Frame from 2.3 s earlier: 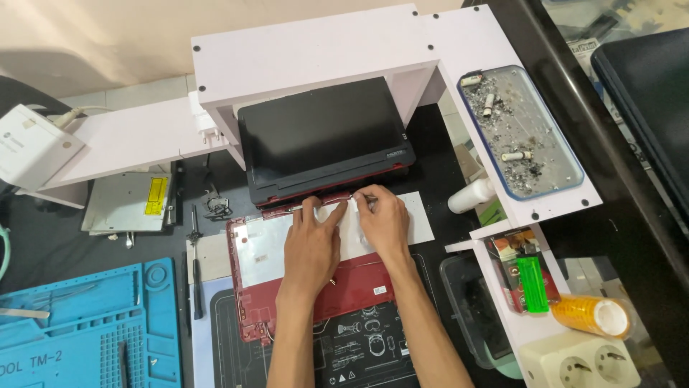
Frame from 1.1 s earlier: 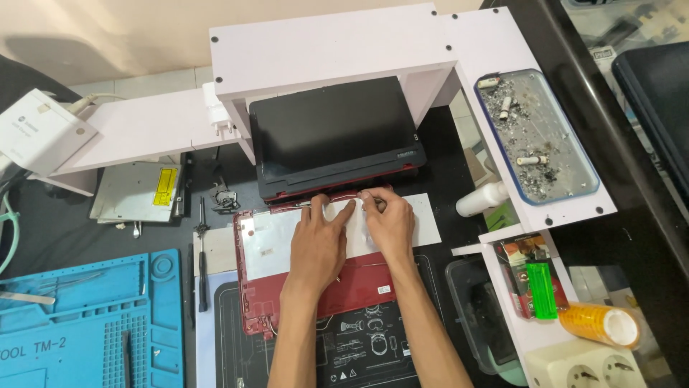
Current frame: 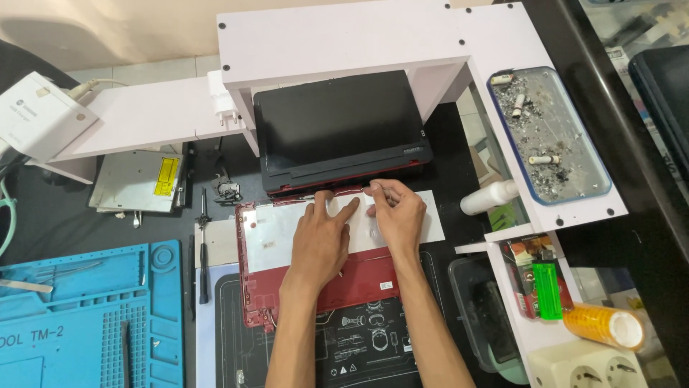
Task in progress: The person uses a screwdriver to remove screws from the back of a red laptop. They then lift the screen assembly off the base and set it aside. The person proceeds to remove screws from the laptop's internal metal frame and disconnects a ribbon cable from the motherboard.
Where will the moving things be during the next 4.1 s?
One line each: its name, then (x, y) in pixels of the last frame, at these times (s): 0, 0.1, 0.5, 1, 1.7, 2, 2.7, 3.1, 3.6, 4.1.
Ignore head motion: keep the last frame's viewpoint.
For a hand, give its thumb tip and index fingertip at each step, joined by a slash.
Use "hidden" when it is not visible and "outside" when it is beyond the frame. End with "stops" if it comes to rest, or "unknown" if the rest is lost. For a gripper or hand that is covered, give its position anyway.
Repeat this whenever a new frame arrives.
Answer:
left hand: (342, 229)/(354, 200) (342, 229)/(355, 201) (342, 230)/(353, 201) (341, 230)/(352, 201) (341, 228)/(346, 191) (342, 227)/(340, 188) (343, 231)/(344, 197) stops

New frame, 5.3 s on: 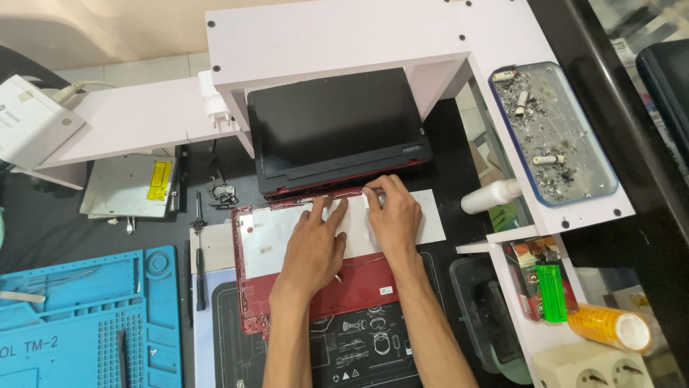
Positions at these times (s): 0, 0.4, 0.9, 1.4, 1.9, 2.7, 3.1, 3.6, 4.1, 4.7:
left hand: (340, 238)/(342, 202) (340, 238)/(342, 202) (339, 239)/(342, 202) (339, 237)/(342, 201) (339, 238)/(341, 202) (338, 238)/(341, 201) (339, 238)/(342, 201) (339, 235)/(342, 200) (338, 237)/(341, 202) (329, 233)/(334, 216)
right hand: (365, 190)/(368, 190) (365, 190)/(369, 192) (365, 191)/(369, 192) (365, 192)/(367, 189) (364, 192)/(364, 188) (366, 195)/(366, 191) (366, 192)/(367, 191) (365, 194)/(366, 194) (367, 195)/(367, 195) (356, 203)/(357, 200)

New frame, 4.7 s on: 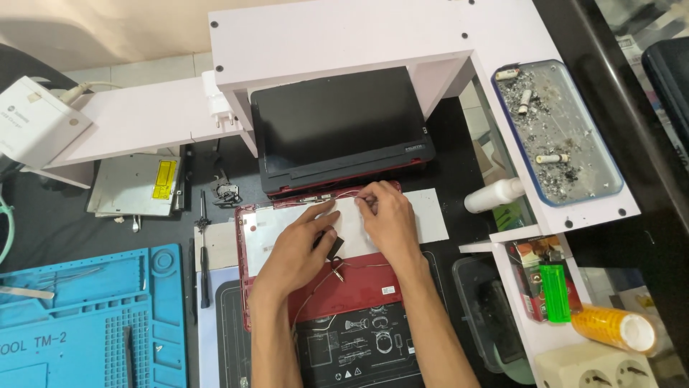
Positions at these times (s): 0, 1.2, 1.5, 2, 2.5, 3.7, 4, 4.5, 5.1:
thin antenna wire: (347, 196) (342, 198) (341, 197) (338, 196) (338, 198) (276, 328) (275, 328) (280, 322) (278, 316)
left hand: (332, 232)/(337, 215) (330, 235)/(338, 220) (330, 235)/(336, 220) (330, 236)/(337, 220) (330, 235)/(337, 224) (243, 260)/(235, 259) (245, 258)/(235, 257) stops
right hand: (358, 202)/(360, 199) (348, 199)/(349, 201) (350, 197)/(351, 198) (351, 198)/(347, 197) (349, 201)/(345, 200) (279, 348)/(297, 316) (281, 340)/(294, 322) (289, 326)/(294, 322) (283, 310)/(290, 307)

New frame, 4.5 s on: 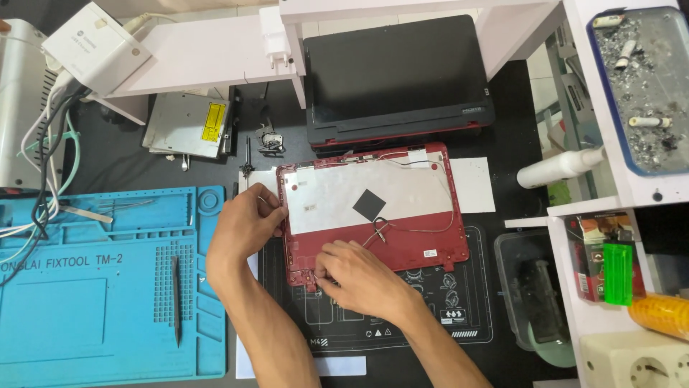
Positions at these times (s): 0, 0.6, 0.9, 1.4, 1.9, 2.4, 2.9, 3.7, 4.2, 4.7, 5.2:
thin antenna wire: (313, 277) (312, 271) (307, 266) (303, 270) (302, 270) (297, 273) (297, 266) (298, 261) (296, 263) (300, 250) (307, 240)
right hand: (322, 282)/(327, 278) (318, 266)/(325, 263) (313, 260)/(321, 257) (308, 270)/(316, 263) (310, 272)/(317, 266) (303, 281)/(311, 268) (307, 273)/(309, 265) (306, 258)/(314, 257) (297, 274)/(310, 273) (308, 262)/(318, 267) (322, 247)/(334, 254)

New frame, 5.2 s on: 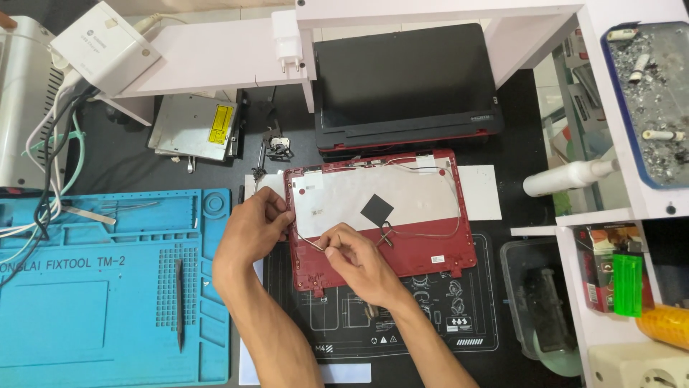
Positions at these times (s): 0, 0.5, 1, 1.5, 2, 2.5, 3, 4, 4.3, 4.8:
thin antenna wire: (313, 245) (312, 238) (314, 235) (317, 235) (321, 228) (327, 216) (317, 228) (308, 246) (299, 256) (299, 248)
left hand: (292, 215)/(284, 212) (288, 217)/(283, 213) (288, 217)/(283, 211) (289, 211)/(283, 212) (289, 210)/(283, 212) (289, 211)/(281, 208) (289, 211)/(281, 208) (282, 178)/(282, 195) (287, 185)/(285, 192) (287, 191)/(289, 188)
right hand: (329, 252)/(340, 260) (329, 251)/(339, 259) (335, 243)/(342, 257) (334, 250)/(345, 261) (339, 243)/(344, 258) (346, 233)/(342, 244) (335, 247)/(335, 255) (320, 284)/(328, 284) (312, 290)/(317, 287) (311, 274)/(312, 270)

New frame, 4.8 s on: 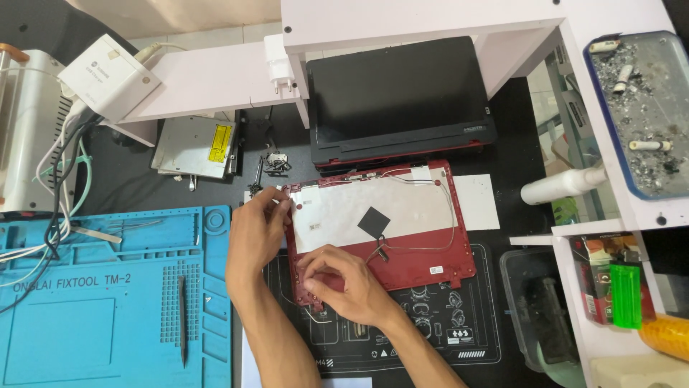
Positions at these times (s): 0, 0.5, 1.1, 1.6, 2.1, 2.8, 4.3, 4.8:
thin antenna wire: (297, 259) (295, 256) (293, 253) (297, 287) (337, 183) (357, 184) (372, 183) (397, 185)
left hand: (284, 203)/(286, 200) (299, 212)/(298, 212) (285, 185)/(277, 179) (304, 198)/(303, 193) (327, 194)/(324, 193) (346, 185)/(342, 184) (359, 180)/(358, 188) (366, 225)/(358, 230)
right hand: (309, 284)/(310, 280) (309, 283)/(310, 279) (306, 289)/(309, 283) (364, 224)/(366, 201) (364, 228)/(372, 202) (378, 220)/(375, 198) (390, 207)/(394, 201) (406, 196)/(404, 181)

